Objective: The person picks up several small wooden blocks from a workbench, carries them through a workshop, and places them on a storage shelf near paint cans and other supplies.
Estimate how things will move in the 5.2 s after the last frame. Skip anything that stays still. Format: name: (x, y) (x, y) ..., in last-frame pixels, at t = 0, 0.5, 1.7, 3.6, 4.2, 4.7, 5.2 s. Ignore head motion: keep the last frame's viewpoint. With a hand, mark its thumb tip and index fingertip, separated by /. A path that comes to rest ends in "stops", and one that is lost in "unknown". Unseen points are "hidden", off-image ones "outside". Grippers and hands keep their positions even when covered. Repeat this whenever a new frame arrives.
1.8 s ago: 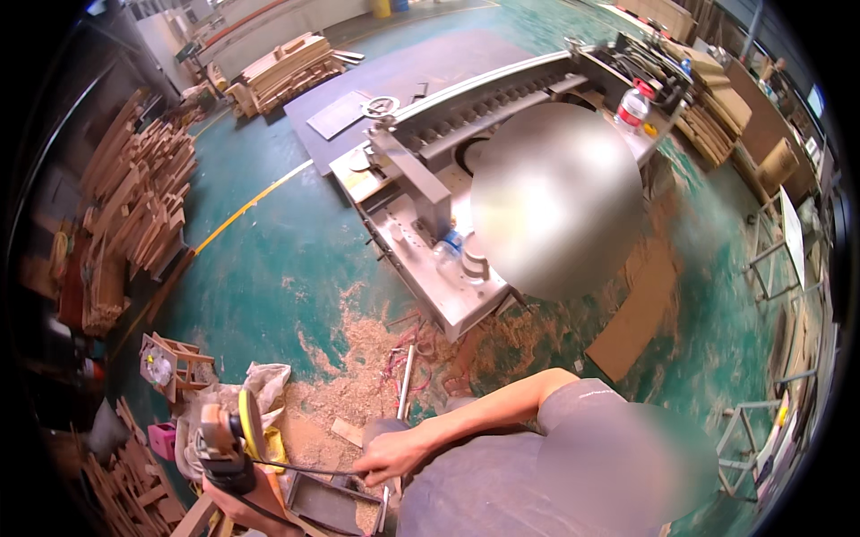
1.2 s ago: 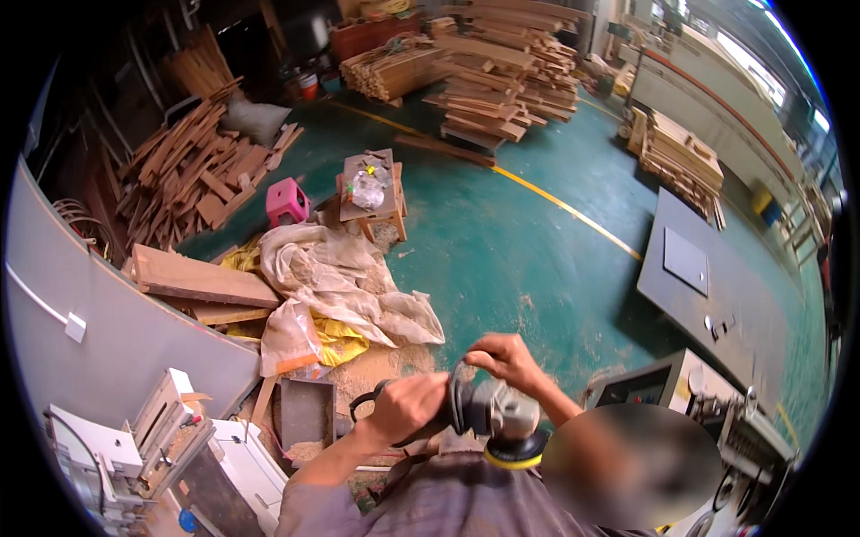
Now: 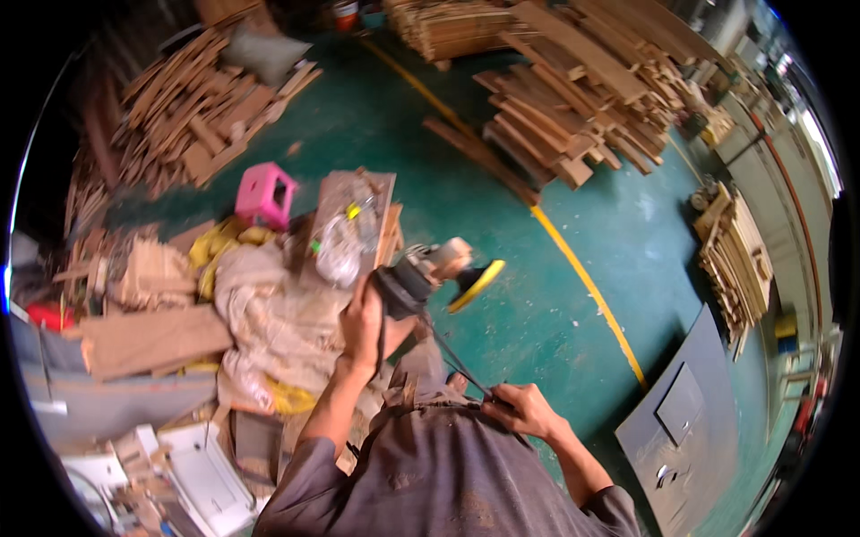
angle grinder with yellow sanding pad: (427, 275) (494, 179) (394, 15) outside hidden hidden hidden
left hand: (407, 307)/(388, 273) (448, 172)/(455, 161) (395, 13)/(381, 8) (439, 5)/(436, 7) (431, 23)/(433, 22) (427, 61)/(429, 58) (488, 117)/(492, 114)
right hand: (487, 400)/(494, 395) (488, 117)/(493, 120) (401, 21)/(402, 29) (408, 28)/(409, 32) (348, 53)/(347, 57) (352, 82)/(352, 87) (370, 99)/(369, 104)

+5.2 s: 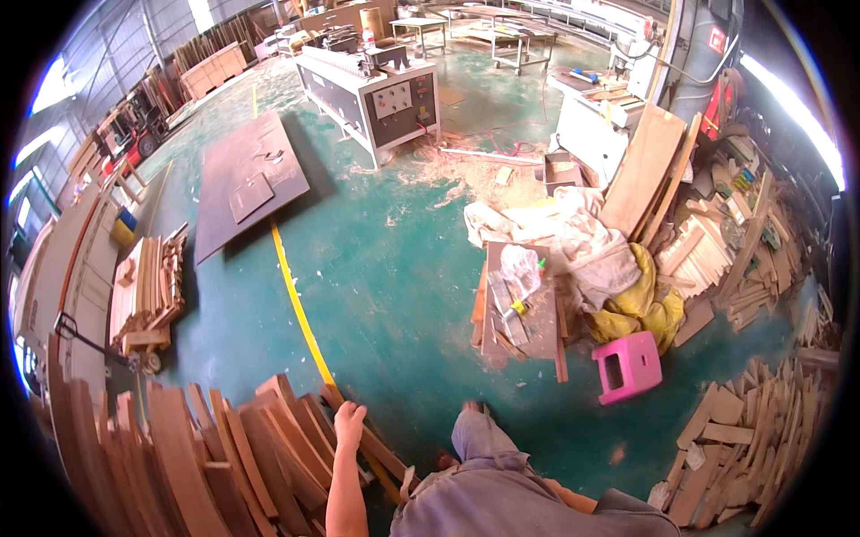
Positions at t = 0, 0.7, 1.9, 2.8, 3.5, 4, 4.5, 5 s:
left hand: (362, 408)/(355, 415) (348, 359)/(346, 368) (411, 2)/outside (479, 37)/(478, 37) (482, 74)/(479, 72) (533, 60)/(531, 60) (580, 63)/(582, 65) (609, 70)/(618, 71)
right hand: (532, 486)/(532, 483) (463, 251)/(465, 249) (493, 145)/(496, 148) (496, 117)/(497, 121) (547, 69)/(548, 72) (566, 64)/(568, 67) (607, 62)/(613, 65) (615, 56)/(628, 55)

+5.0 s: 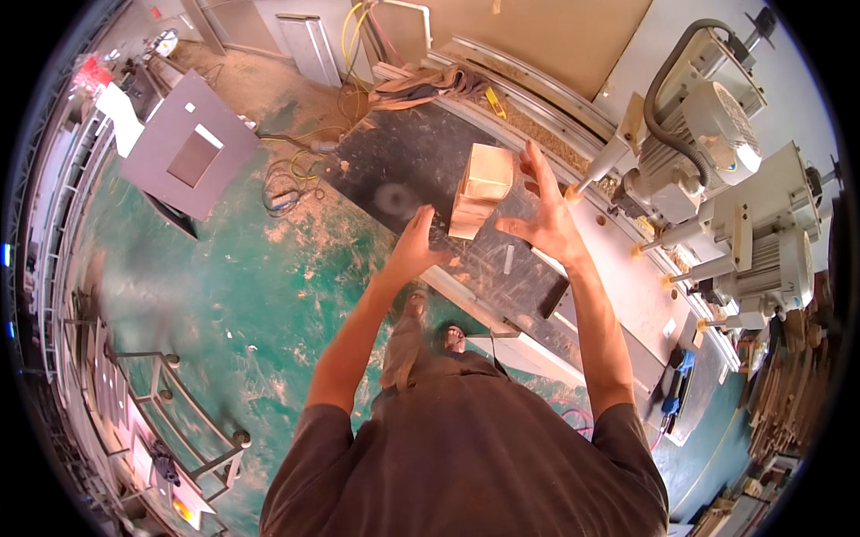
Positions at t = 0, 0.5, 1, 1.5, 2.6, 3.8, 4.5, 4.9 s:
stack of small wooden blocks: (481, 189) (491, 201) (496, 208) (502, 214) (494, 510) outside outside (716, 512)
left hand: (448, 251)/(430, 203) (467, 245)/(468, 210) (470, 245)/(472, 212) (469, 244)/(473, 210) (482, 466)/(510, 472) outside (667, 531)/(680, 526) (703, 504)/(714, 497)
right hand: (498, 225)/(531, 146) (482, 222)/(508, 177) (483, 234)/(523, 184) (479, 241)/(490, 214) (487, 507)/(515, 508) outside outside (713, 513)/(718, 509)

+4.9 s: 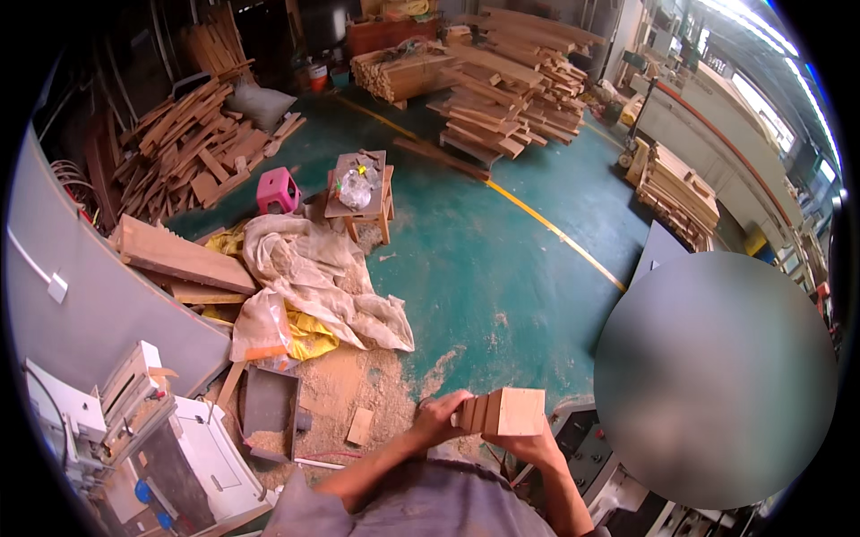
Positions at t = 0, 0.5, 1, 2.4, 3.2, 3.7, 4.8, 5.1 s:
stack of small wooden blocks: (501, 412) (511, 251) (495, 147) (351, 70) (249, 93) (210, 112) (133, 157) (118, 171)
left hand: (473, 424)/(469, 393) (491, 272)/(485, 247) (482, 170)/(472, 155) (352, 84)/(340, 85) (261, 97)/(252, 100) (221, 116)/(214, 119) (140, 163)/(133, 167) (125, 177)/(119, 182)
right hand: (485, 433)/(493, 404) (509, 249)/(510, 231) (491, 149)/(486, 141) (351, 67)/(343, 67) (258, 92)/(252, 94) (219, 111)/(211, 113) (132, 151)/(129, 154) (119, 168)/(116, 171)

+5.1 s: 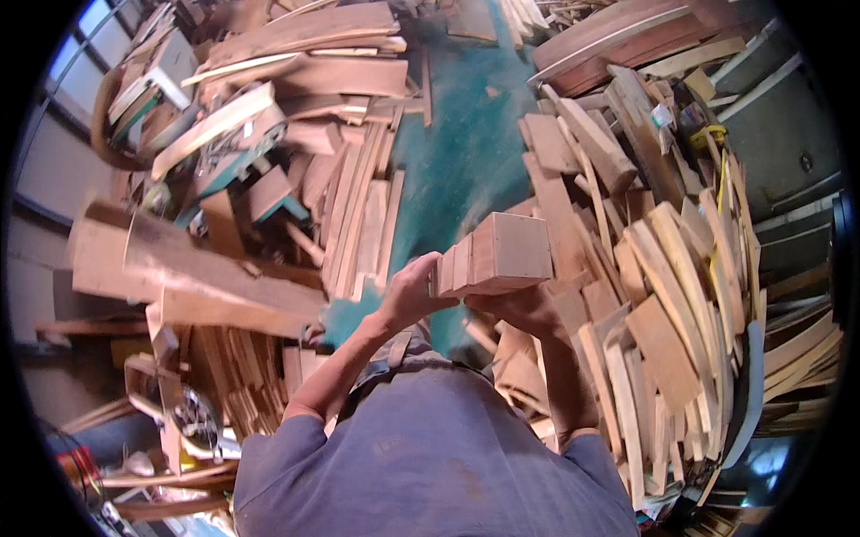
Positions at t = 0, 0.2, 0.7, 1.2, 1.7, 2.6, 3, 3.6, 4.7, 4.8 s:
stack of small wooden blocks: (494, 255) (519, 162) (531, 48) outside outside outside outside outside outside outside
left hand: (456, 299)/(446, 260) (479, 209)/(473, 172) (504, 80)/(501, 62) (508, 19)/(503, 8) outside outside outside outside outside outside
right hand: (468, 300)/(475, 265) (495, 190)/(499, 168) (516, 52)/(519, 45) outside outside outside outside outside outside outside

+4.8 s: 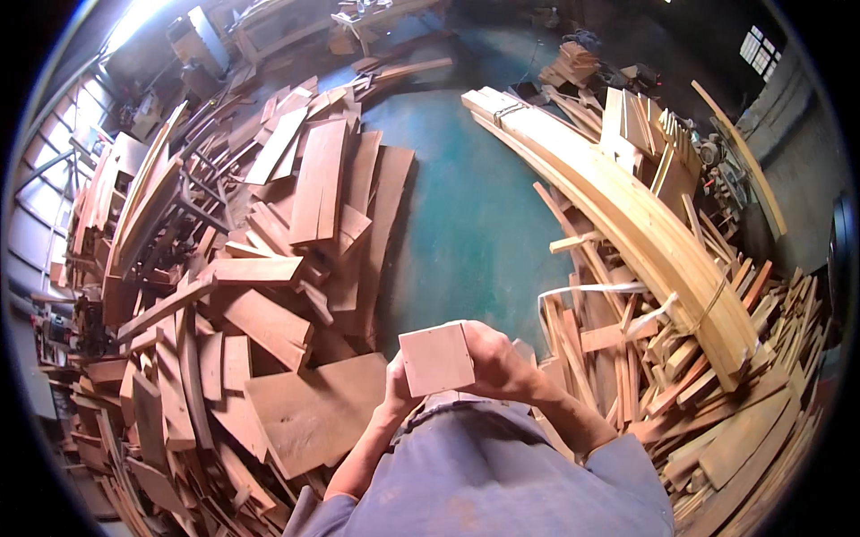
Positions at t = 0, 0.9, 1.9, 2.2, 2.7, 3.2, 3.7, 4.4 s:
stack of small wooden blocks: (437, 360) (446, 64) outside outside outside outside outside outside
left hand: (442, 362)/(430, 344) (436, 89)/(432, 75) (453, 6)/(454, 1) outside outside outside outside outside
right hand: (446, 370)/(445, 332) (433, 57)/(437, 47) outside outside outside outside outside outside

